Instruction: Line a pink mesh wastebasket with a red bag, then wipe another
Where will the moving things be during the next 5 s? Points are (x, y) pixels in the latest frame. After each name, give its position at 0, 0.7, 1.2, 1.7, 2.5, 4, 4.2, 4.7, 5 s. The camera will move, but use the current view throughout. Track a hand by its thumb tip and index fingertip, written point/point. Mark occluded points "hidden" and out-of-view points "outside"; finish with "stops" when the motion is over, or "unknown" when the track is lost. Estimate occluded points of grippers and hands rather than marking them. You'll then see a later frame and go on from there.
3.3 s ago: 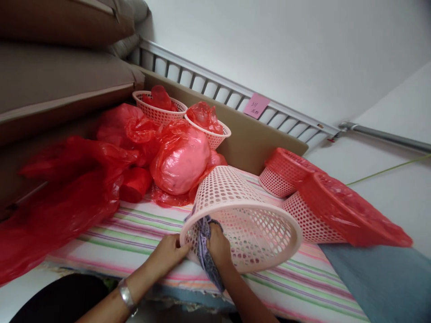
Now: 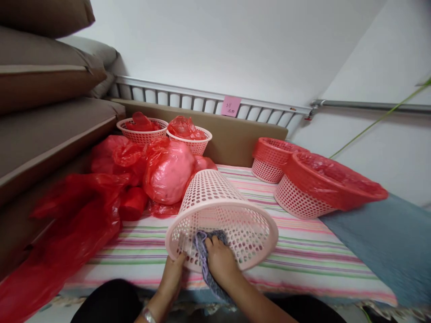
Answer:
pink mesh wastebasket: hidden (223, 221) (222, 219) (215, 219) (216, 219) (216, 219) (219, 217) (213, 220) (219, 218)
purple-grey cleaning cloth: (207, 257) (205, 223) (206, 235) (199, 265) hidden hidden (201, 224) (197, 257) (205, 252)
right hand: (213, 248)/(207, 244) (205, 200)/(204, 192) (208, 223)/(204, 219) (204, 250)/(199, 245) unknown

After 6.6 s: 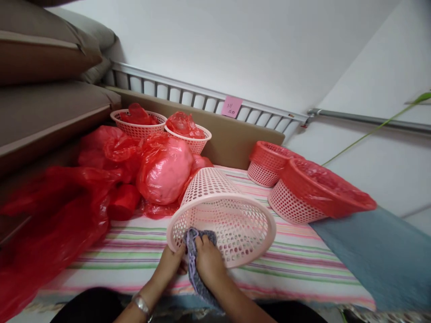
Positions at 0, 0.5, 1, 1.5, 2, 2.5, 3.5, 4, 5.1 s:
pink mesh wastebasket: (220, 217) (218, 218) (219, 216) (215, 218) (217, 218) (218, 216) (214, 218) (215, 216) (223, 233)
purple-grey cleaning cloth: (196, 260) (196, 234) (194, 245) (191, 257) (194, 234) (197, 220) (192, 232) (195, 221) hidden
right hand: (202, 246)/(196, 241) (201, 220)/(198, 216) unknown

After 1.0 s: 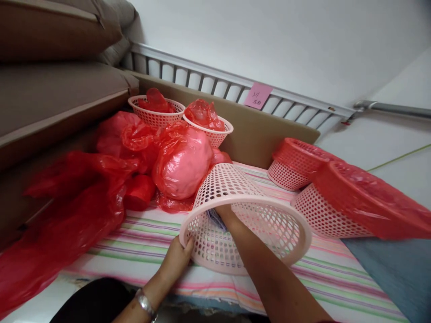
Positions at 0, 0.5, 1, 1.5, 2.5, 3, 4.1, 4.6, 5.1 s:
pink mesh wastebasket: (241, 220) (236, 221) (238, 221) (239, 219) (236, 222) (236, 220) (253, 246) (309, 312) outside
purple-grey cleaning cloth: (209, 245) (206, 258) (209, 233) (212, 218) (207, 231) (210, 219) hidden outside (400, 316)
left hand: (195, 235)/(196, 241) (195, 236)/(196, 238) (195, 236)/(195, 241) (196, 236)/(194, 242) (188, 232)/(190, 242) (189, 233)/(191, 248) (216, 227)/(203, 193) (289, 233)/(290, 219) (395, 287)/(364, 244)

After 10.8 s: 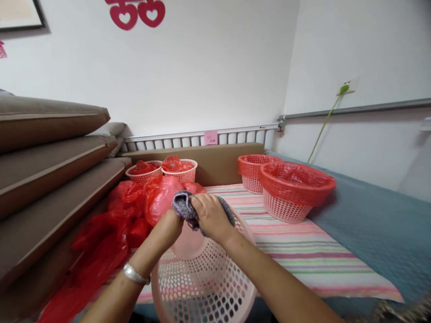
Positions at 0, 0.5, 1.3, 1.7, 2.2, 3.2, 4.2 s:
pink mesh wastebasket: (201, 266) (200, 259) (209, 266) (204, 259) (205, 259) (202, 259) (204, 265)
purple-grey cleaning cloth: (191, 209) (237, 235) (196, 206) (212, 205) (222, 211) (229, 222) (220, 215)
left hand: (194, 209)/(195, 205) (180, 210)/(181, 215) (188, 211)/(194, 210) (176, 212)/(177, 216) (188, 204)/(186, 209) (178, 208)/(179, 212) (181, 211)/(182, 211)
right hand: (194, 208)/(188, 198) (235, 221)/(241, 214) (197, 205)/(190, 193) (214, 201)/(214, 193) (223, 206)/(224, 198) (227, 211)/(232, 206) (218, 205)/(221, 197)

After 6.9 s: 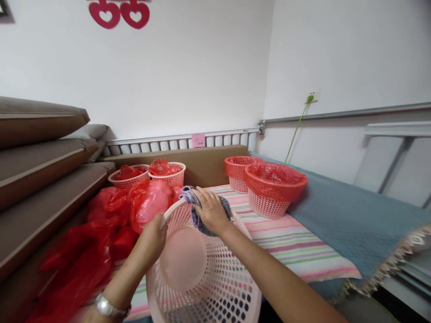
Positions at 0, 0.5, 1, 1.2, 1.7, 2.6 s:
purple-grey cleaning cloth: (202, 212) (202, 220) (198, 221) (196, 221) (178, 221) (214, 226)
left hand: (170, 218)/(170, 224) (167, 222)/(167, 228) (163, 225)/(162, 230) (162, 224)/(162, 229) (165, 225)/(170, 218) (163, 229)/(164, 232)
right hand: (193, 203)/(192, 188) (196, 213)/(191, 192) (182, 209)/(180, 193) (180, 206)/(178, 195) (157, 208)/(159, 206) (210, 200)/(207, 193)

